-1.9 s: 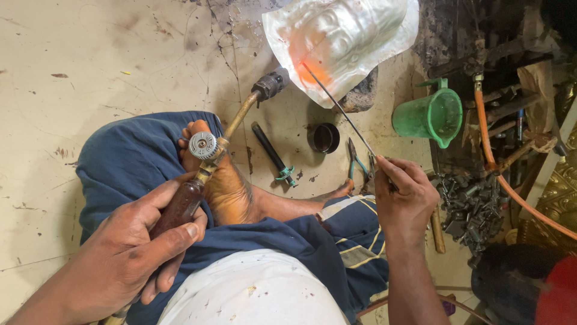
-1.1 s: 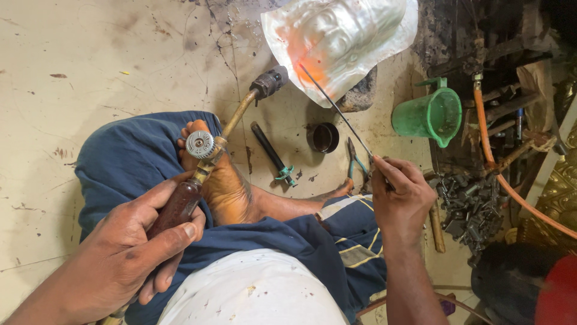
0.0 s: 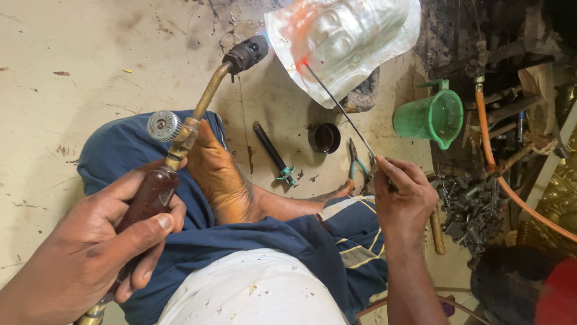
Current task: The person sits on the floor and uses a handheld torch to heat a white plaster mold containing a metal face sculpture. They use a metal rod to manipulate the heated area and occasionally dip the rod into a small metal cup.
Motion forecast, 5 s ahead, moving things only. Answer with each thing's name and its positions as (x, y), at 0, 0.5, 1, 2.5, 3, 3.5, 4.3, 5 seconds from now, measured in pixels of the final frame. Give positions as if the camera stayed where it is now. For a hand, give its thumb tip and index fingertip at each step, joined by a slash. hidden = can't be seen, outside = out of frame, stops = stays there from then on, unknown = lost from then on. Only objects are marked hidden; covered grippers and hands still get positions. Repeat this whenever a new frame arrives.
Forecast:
brass gas torch with maroon handle: (180, 149) (186, 157) (203, 167) (202, 165) (198, 168) (180, 155) (197, 164) (196, 163)
left hand: (169, 215)/(175, 191) (172, 226)/(179, 210) (192, 230)/(197, 186) (190, 232)/(195, 188) (184, 232)/(189, 197) (165, 228)/(170, 206) (184, 230)/(188, 195) (184, 229)/(189, 199)

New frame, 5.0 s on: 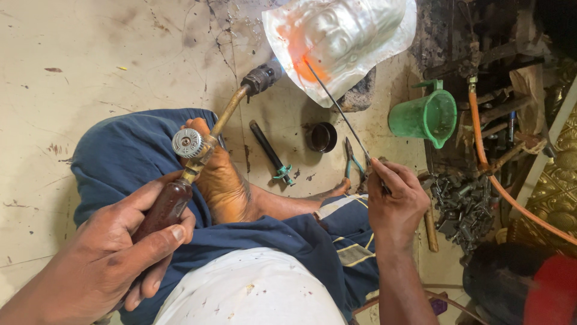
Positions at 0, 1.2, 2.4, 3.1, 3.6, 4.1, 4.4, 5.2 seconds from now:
brass gas torch with maroon handle: (197, 162) (151, 137) (215, 170) (107, 129) (104, 92) (87, 93) (94, 91) (102, 97)
thin metal rod: (344, 118) (305, 177) stops
teal-handled pliers: (350, 158) (350, 158) (350, 158) (350, 158) (350, 158) (350, 158) (425, 154) outside
left hand: (184, 229)/(189, 198) (140, 227)/(142, 175) (191, 243)/(182, 191) (111, 183)/(116, 143) (119, 149)/(127, 112) (91, 150)/(94, 121) (99, 142)/(105, 110) (106, 149)/(113, 116)
right hand: (375, 171)/(377, 159) (320, 232)/(317, 212) (163, 205)/(156, 155) (196, 146)/(175, 145) (235, 155)/(223, 152) (359, 184)/(364, 182) (333, 169)/(342, 168) (380, 148)/(370, 150)

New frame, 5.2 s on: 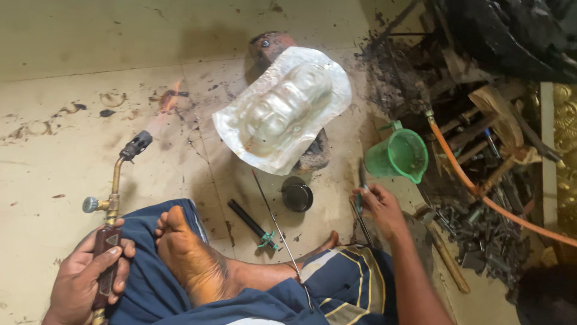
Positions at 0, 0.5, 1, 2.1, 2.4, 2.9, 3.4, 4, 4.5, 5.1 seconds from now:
brass gas torch with maroon handle: (113, 208) (112, 205) (111, 208) (124, 207) (140, 206) (214, 187) (232, 218) (267, 214) (258, 193) (224, 202)
silvery metal face sculpture: (284, 107) (284, 107) (282, 110) (318, 132) (324, 134) (321, 143) (323, 142) (324, 142) (308, 118) (293, 123)
teal-handled pliers: (363, 182) (336, 159) (326, 150) (320, 190) (321, 185) (318, 195) (319, 194) (323, 191) (309, 169) (294, 178)
left hand: (116, 248)/(122, 219) (114, 248)/(120, 220) (113, 250)/(119, 222) (124, 250)/(128, 224) (140, 253)/(145, 227) (211, 225)/(213, 225) (226, 256)/(227, 235) (260, 245)/(259, 221) (257, 229)/(254, 209) (224, 240)/(226, 223)
right hand: (363, 190)/(356, 193) (335, 161)/(337, 164) (331, 155)/(336, 173) (320, 192)/(309, 203) (319, 186)/(306, 197) (299, 202)/(302, 208) (304, 199)/(303, 203) (305, 202)/(306, 205) (293, 182)/(295, 186) (281, 191)/(284, 194)

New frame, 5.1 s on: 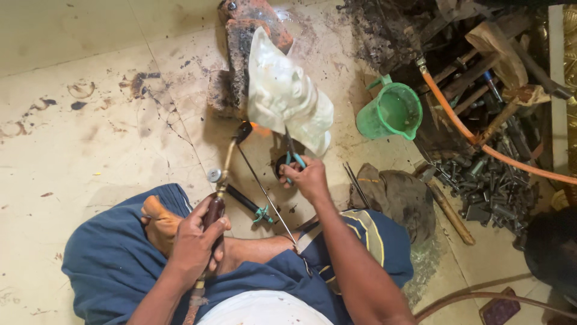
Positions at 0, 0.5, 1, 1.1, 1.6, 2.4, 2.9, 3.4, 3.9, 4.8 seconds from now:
brass gas torch with maroon handle: (222, 184) (176, 165) (209, 153) (209, 160) (206, 147) (165, 161) (177, 136) (181, 131) (169, 131) (169, 131)
silvery metal face sculpture: (287, 94) (292, 98) (289, 102) stops
teal-handled pliers: (291, 153) (287, 159) (281, 160) (282, 162) (275, 167) (375, 175) (374, 175) (366, 177) stops
metal tweezers: (357, 185) (357, 185) (357, 185) (357, 185) (357, 185) (357, 185) (357, 185) (357, 185) (358, 175) (303, 174)
small dark metal cup: (284, 168) (284, 168) (284, 168) (284, 168) (284, 168) (284, 168) (284, 168) (284, 168) (284, 168) (279, 194)
left hand: (226, 222)/(227, 205) (186, 208)/(193, 201) (217, 199)/(219, 186) (215, 203)/(216, 188) (220, 189)/(222, 180) (172, 200)/(178, 199) (189, 157)/(188, 141) (170, 119)/(166, 116) (168, 123)/(157, 94) (231, 231)/(220, 199)
right hand: (283, 168)/(286, 171) (276, 161)/(277, 172) (276, 176)/(282, 181) (276, 177)/(285, 183) (285, 169)/(282, 184) (376, 180)/(373, 191) (371, 178)/(387, 174) (361, 181)/(363, 179) (358, 179)/(362, 174) (311, 185)/(313, 189)

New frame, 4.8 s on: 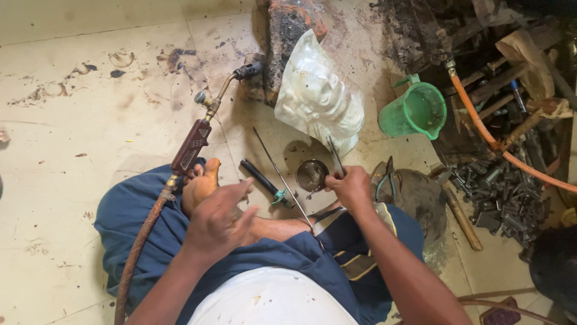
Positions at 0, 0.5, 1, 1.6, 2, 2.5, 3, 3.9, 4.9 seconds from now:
metal tweezers: (336, 159) (327, 168) (314, 170) (295, 210) (285, 213) (295, 196) (285, 199) (321, 84) (324, 85)
small dark metal cup: (312, 176) (298, 198) (279, 199) (274, 201) (274, 201) (271, 198) (245, 188) (241, 178) (244, 182)
left hand: (256, 212)/(249, 180) (302, 234)/(289, 162) (296, 225)/(278, 168) (295, 226)/(272, 168) (296, 227)/(272, 169) (290, 222)/(272, 172) (287, 213)/(254, 154) (285, 216)/(264, 164) (286, 216)/(266, 165)
right hand: (327, 179)/(329, 182) (319, 195)/(321, 196) (316, 197)/(315, 190) (341, 237)/(316, 213) (325, 239)/(306, 220) (337, 227)/(320, 207) (339, 213)/(331, 203) (371, 100)/(364, 94) (373, 95)/(367, 90)

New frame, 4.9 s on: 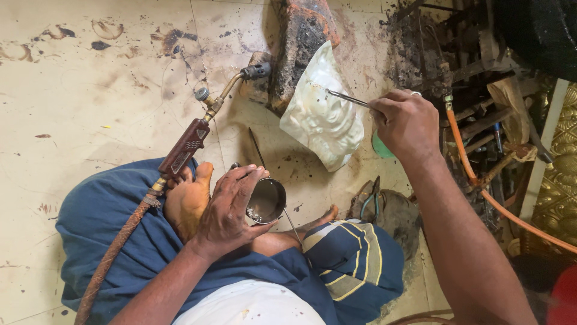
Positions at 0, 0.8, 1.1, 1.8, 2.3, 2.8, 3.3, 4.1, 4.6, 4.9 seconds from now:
right hand: (375, 110)/(371, 105) (377, 109)/(371, 105) (378, 106)/(369, 105) (384, 104)/(370, 102) (394, 104)/(377, 101) (392, 104)/(377, 102) (387, 103)/(377, 101) (385, 104)/(379, 98) (386, 106)/(378, 99) (391, 102)/(375, 98)

